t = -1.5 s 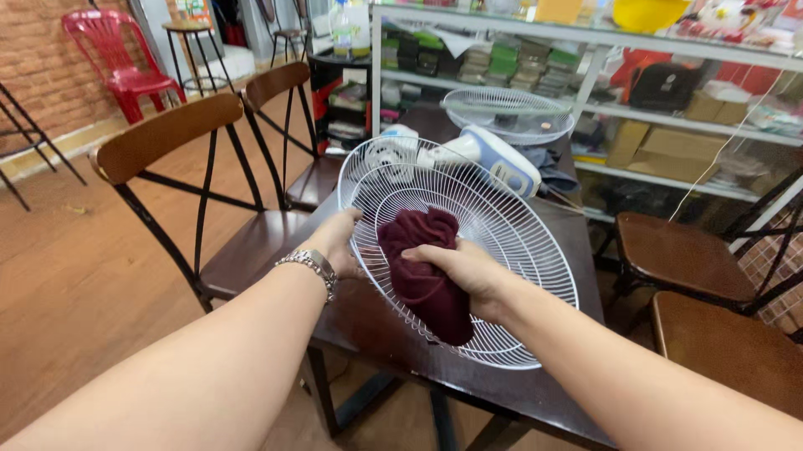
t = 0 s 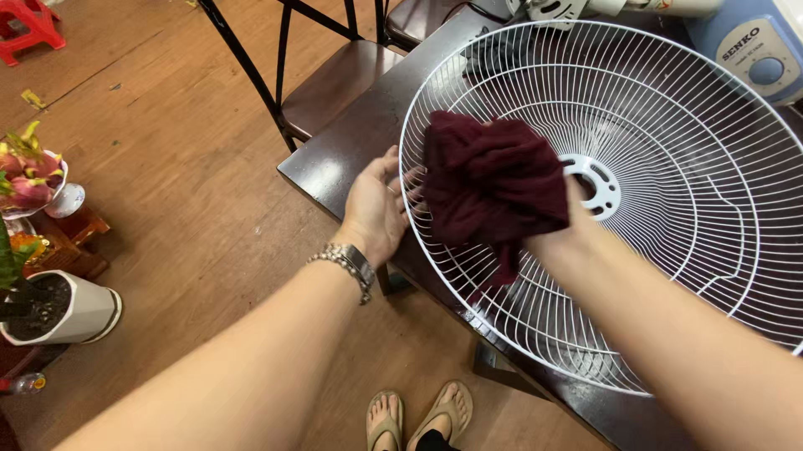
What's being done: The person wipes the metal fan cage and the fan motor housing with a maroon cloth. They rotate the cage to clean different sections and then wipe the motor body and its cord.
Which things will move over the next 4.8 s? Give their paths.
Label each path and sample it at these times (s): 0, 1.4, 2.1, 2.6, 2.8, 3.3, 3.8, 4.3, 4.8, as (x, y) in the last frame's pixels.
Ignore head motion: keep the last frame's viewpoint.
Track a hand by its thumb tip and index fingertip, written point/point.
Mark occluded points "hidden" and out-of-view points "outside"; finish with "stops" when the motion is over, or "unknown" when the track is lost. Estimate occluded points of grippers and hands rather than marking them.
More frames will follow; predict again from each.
white wire fan cage with open hub: (609, 207) (599, 203) (553, 188) (553, 193) (549, 172) (581, 188) (560, 187) (488, 160) (510, 196)
maroon cloth: (492, 185) (497, 121) (482, 131) (488, 97) (466, 83) (502, 132) (494, 107) (453, 102) (474, 138)
left hand: (386, 146)/(410, 144) (445, 80)/(464, 82) (420, 69)/(435, 81) (459, 60)/(480, 70) (450, 64)/(474, 85) (428, 103)/(444, 110) (487, 71)/(508, 91) (414, 76)/(435, 99) (479, 63)/(499, 86)
right hand: (533, 129)/(506, 126) (472, 141)/(483, 125) (526, 93)/(514, 90) (461, 105)/(473, 98) (445, 81)/(453, 76) (549, 100)/(543, 93) (475, 105)/(486, 105) (493, 74)/(504, 72) (448, 124)/(464, 127)

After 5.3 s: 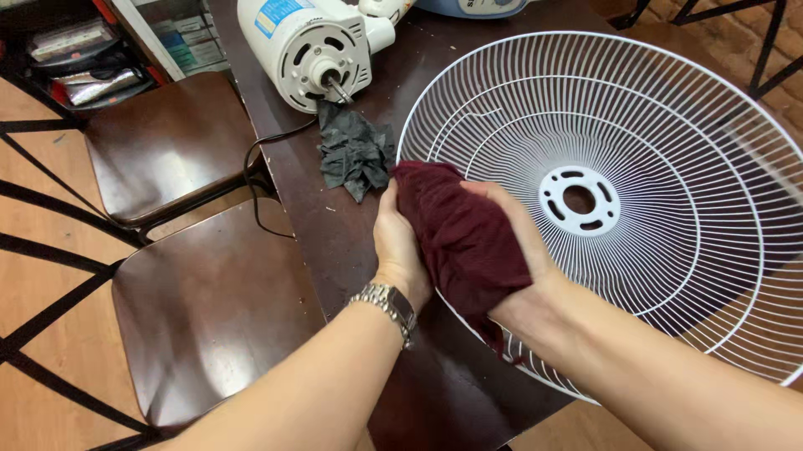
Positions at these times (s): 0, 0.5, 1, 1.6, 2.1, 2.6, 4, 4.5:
white wire fan cage with open hub: (596, 213) (591, 216) (582, 196) (604, 220) (594, 211) (606, 211) (563, 183) (569, 211)
maroon cloth: (462, 238) (473, 187) (447, 210) (531, 173) (458, 227) (504, 180) (430, 134) (500, 157)
left hand: (396, 178)/(432, 171) (399, 141)/(417, 140) (397, 171)/(433, 164) (414, 113)/(430, 106) (405, 203)/(438, 205) (428, 109)/(445, 106) (410, 95)/(438, 110) (402, 113)/(423, 115)
right hand: (472, 191)/(451, 203) (459, 198)/(470, 177) (467, 162)/(449, 170) (484, 162)/(496, 154) (477, 181)/(452, 188) (488, 204)/(504, 166) (418, 124)/(423, 120) (511, 116)/(518, 109)

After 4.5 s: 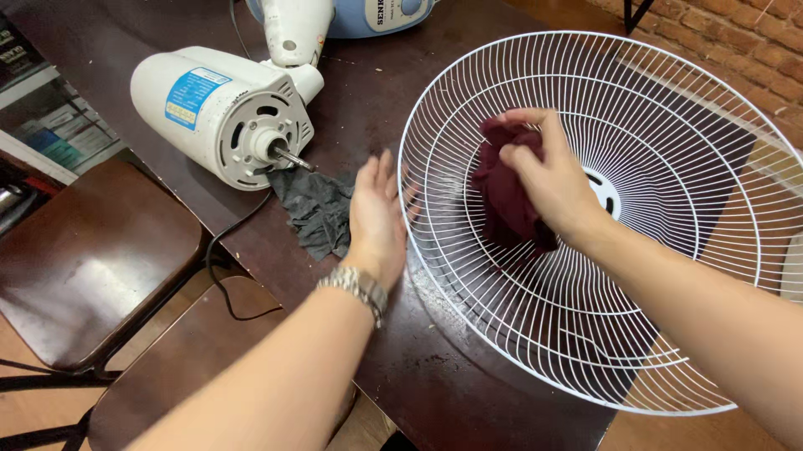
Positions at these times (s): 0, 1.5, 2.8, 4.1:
white wire fan cage with open hub: (592, 215) (624, 188) (594, 197) (693, 138)
maroon cloth: (508, 185) (478, 226) (631, 179) outside
left hand: (379, 165)/(396, 154) (415, 222)/(434, 201) (613, 181)/(577, 140) (707, 261)/(720, 257)
right hand: (511, 142)/(509, 127) (511, 150)/(485, 156) (606, 199)/(627, 154) outside

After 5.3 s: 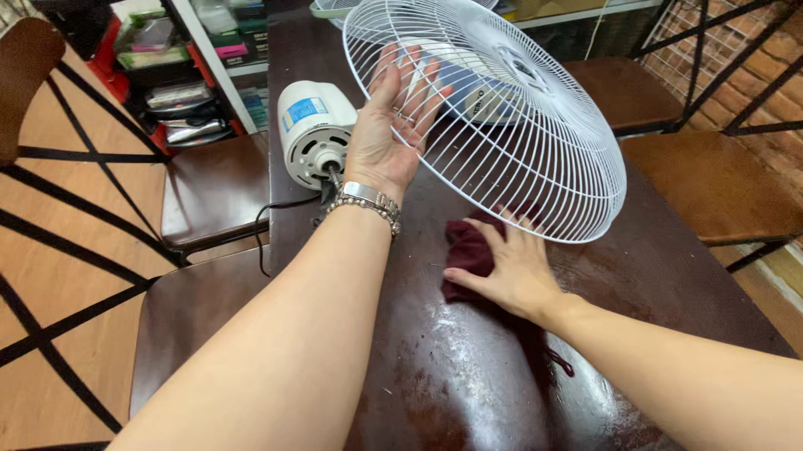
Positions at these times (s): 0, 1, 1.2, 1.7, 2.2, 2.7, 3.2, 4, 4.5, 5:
white wire fan cage with open hub: (492, 110) (595, 84) (722, 213) (590, 335) (638, 400) (308, 124) stops
maroon cloth: (477, 257) (711, 403) (791, 443) outside (634, 342) (294, 192) (306, 65) (310, 60) (186, 73) (269, 67)
left hand: (388, 67)/(396, 45) (669, 16)/outside (694, 302)/(739, 286) (552, 449)/(577, 449) (480, 315)/(497, 306) (284, 156)/(335, 170) (241, 117)/(257, 134) (292, 90)/(305, 94) (179, 37)/(204, 49) (281, 62)/(265, 59)
right hand: (449, 279)/(471, 217) (735, 358)/(709, 355) outside/(799, 396) outside (716, 280)/(591, 259) (264, 218)/(302, 134) (284, 53)/(304, 24) (301, 78)/(317, 45) (174, 76)/(186, 2) (283, 62)/(314, 44)

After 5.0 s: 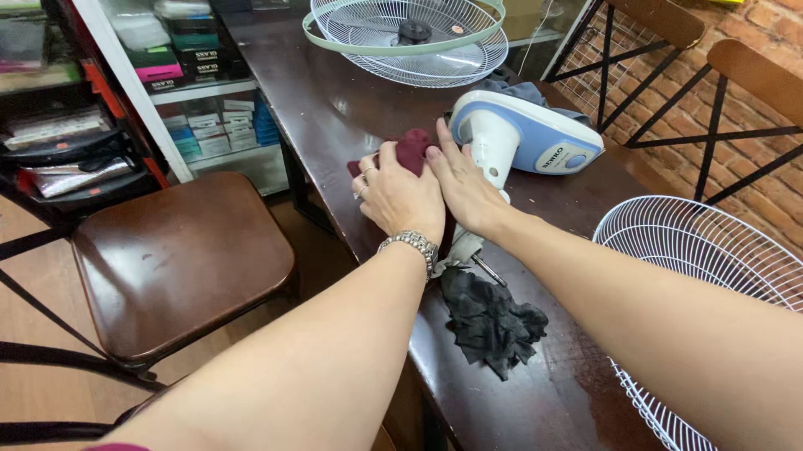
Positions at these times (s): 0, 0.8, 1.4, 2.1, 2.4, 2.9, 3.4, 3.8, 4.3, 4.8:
maroon cloth: (404, 157) (398, 178) (384, 220) (412, 200) (401, 258) (404, 224) (431, 164) (468, 100) (462, 145) (526, 150)
left hand: (429, 152)/(392, 144) (394, 148)/(364, 153) (371, 188)/(359, 199) (461, 209)/(429, 186) (415, 230)/(387, 228) (362, 153)/(397, 165) (408, 107)/(367, 121) (459, 132)/(414, 96) (508, 213)/(445, 138) (511, 213)/(445, 139)
right hand: (429, 153)/(443, 121) (426, 156)/(445, 127) (419, 159)/(436, 127) (454, 138)/(462, 121) (457, 130)/(466, 116) (426, 205)/(444, 153) (413, 177)/(410, 134) (459, 135)/(476, 81) (461, 156)/(461, 120) (516, 157)/(531, 126)

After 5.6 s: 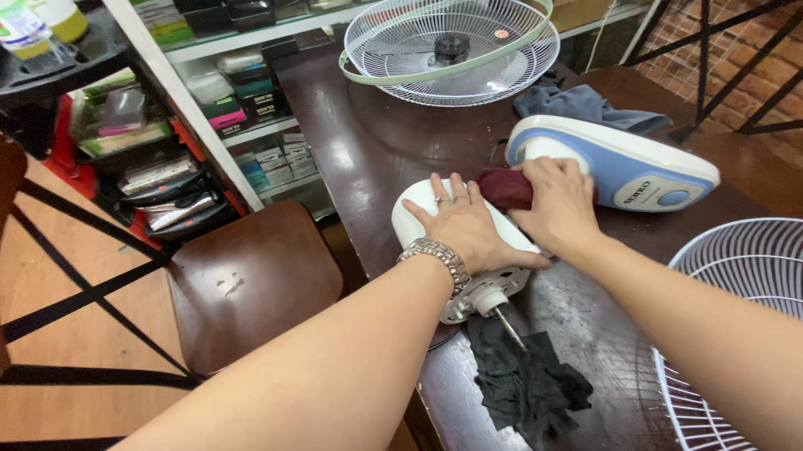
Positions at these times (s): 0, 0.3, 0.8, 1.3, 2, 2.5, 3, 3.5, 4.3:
maroon cloth: (512, 188) (601, 228) (550, 98) (604, 106) (521, 134) (610, 137) (542, 220) (549, 260) (443, 189)
white and blue fan motor with base: (533, 215) (544, 224) (529, 214) (531, 206) (520, 211) (528, 214) (543, 214) (528, 231) (509, 241)
left hand: (542, 271)/(464, 179) (552, 274)/(475, 183) (547, 266)/(468, 179) (549, 262)/(469, 179) (541, 262)/(465, 180) (547, 266)/(468, 181) (501, 214)/(468, 180) (408, 185)/(419, 182) (326, 247)/(358, 255)
right hand: (512, 211)/(522, 170) (588, 207)/(622, 196) (514, 126)/(553, 79) (567, 111)/(598, 78) (513, 151)/(506, 112) (584, 157)/(632, 115) (528, 205)/(538, 198) (539, 217)/(540, 224) (433, 156)/(467, 138)

